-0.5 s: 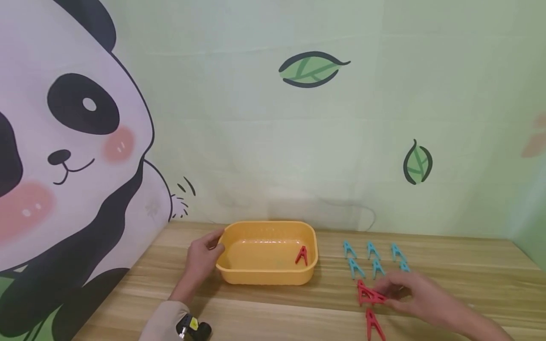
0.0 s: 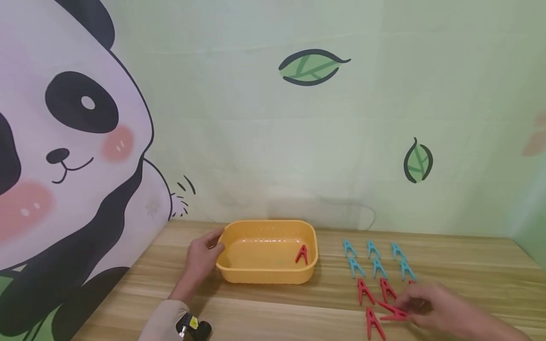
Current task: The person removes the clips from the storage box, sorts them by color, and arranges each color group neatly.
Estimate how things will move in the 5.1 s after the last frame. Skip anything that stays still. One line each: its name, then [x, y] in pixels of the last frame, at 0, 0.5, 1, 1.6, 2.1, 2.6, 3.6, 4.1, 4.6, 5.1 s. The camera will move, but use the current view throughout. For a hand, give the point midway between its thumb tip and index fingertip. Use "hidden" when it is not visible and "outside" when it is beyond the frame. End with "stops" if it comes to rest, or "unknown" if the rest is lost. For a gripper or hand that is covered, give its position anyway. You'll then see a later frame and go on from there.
red plastic clip: [394, 313] [399, 323] [399, 324] [404, 328] [403, 325] stops
right hand: [386, 303] [390, 303] [385, 304] [384, 302] [382, 303] [381, 302] [335, 261] [303, 237] [296, 237] [294, 239]

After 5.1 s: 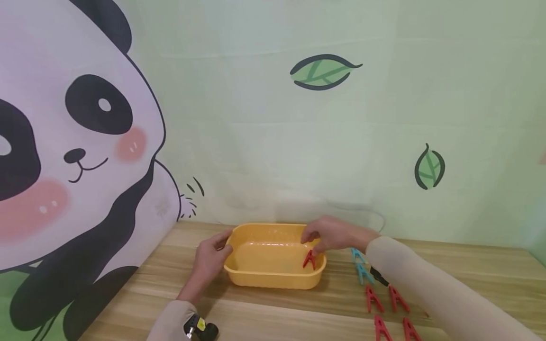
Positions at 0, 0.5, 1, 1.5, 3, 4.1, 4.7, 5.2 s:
red plastic clip: [310, 259] [309, 258] [308, 258] [306, 258] [342, 260] [428, 312] [444, 340] hidden
right hand: [302, 243] [302, 252] [302, 250] [304, 254] [331, 258] [407, 304] [422, 332] unknown

